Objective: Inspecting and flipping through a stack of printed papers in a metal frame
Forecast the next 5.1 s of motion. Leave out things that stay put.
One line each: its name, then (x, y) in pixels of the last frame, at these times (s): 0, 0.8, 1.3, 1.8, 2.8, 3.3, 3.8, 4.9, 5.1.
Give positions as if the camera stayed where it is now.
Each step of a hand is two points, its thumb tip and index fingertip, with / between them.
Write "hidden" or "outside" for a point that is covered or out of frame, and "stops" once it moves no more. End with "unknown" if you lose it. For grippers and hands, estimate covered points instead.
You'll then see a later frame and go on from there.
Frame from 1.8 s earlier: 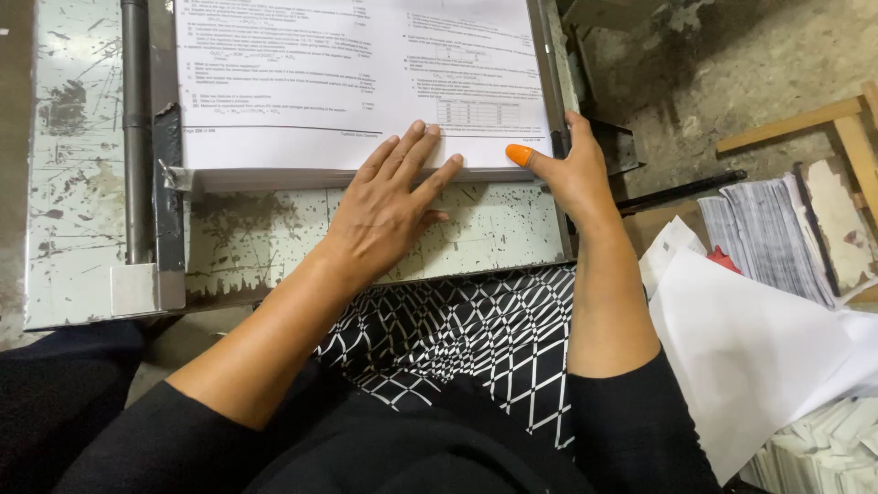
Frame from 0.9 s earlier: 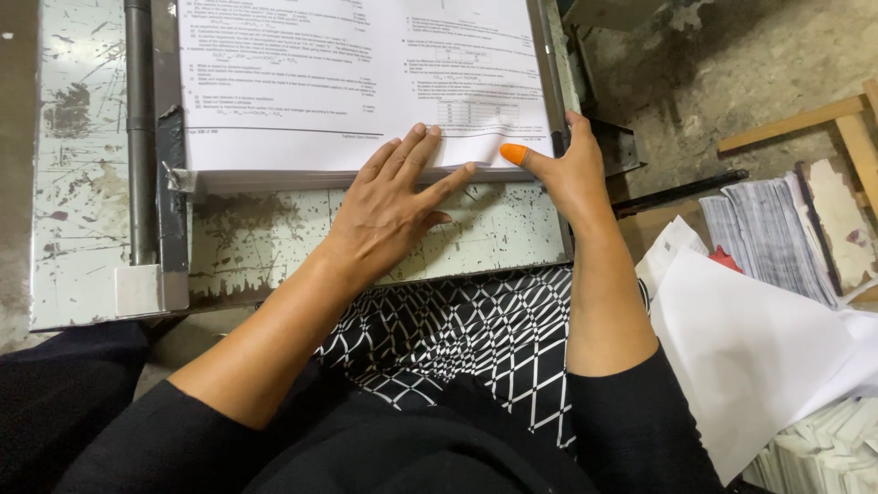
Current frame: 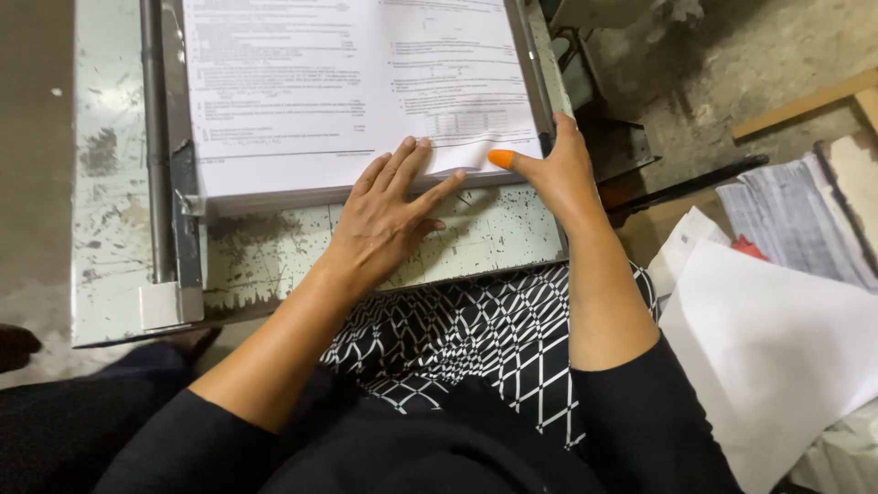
stack of printed paper sheets: (362, 82) (406, 43) (425, 49) (425, 56) (435, 51) (432, 55) stops
left hand: (445, 223)/(461, 169) (455, 225)/(476, 173) (452, 232)/(473, 182) (455, 235)/(476, 188) (465, 239)/(478, 185) (460, 239)/(478, 189) (461, 238)/(476, 184) (446, 230)/(482, 186) (448, 232)/(483, 189)
right hand: (493, 158)/(557, 117) (513, 160)/(569, 117) (513, 168)/(569, 129) (513, 174)/(564, 130) (527, 179)/(576, 133) (520, 181)/(571, 132) (523, 182)/(572, 132) (511, 172)/(574, 123) (503, 170)/(568, 126)

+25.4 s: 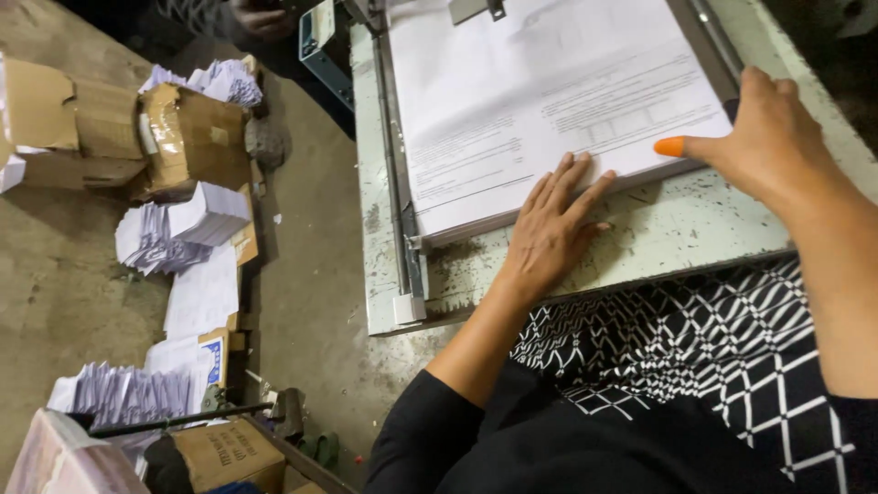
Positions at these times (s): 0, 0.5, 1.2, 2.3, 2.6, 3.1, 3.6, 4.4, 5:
stack of printed paper sheets: (535, 82) (538, 83) (531, 91) (548, 111) (542, 103) (547, 116) (534, 113) (527, 65) (534, 69)
left hand: (607, 224)/(610, 175) (602, 222)/(610, 175) (561, 205)/(607, 167) (546, 206)/(561, 168) (540, 208)/(559, 184) (556, 175)/(523, 182) (550, 206)/(527, 208) (532, 214)/(578, 158) (564, 204)/(594, 166)
right hand: (656, 152)/(749, 76) (650, 150)/(750, 78) (629, 184)/(644, 122) (611, 170)/(597, 150) (610, 201)/(608, 173) (579, 136)/(607, 137) (585, 178)/(604, 185) (677, 131)/(711, 76) (660, 131)/(749, 45)

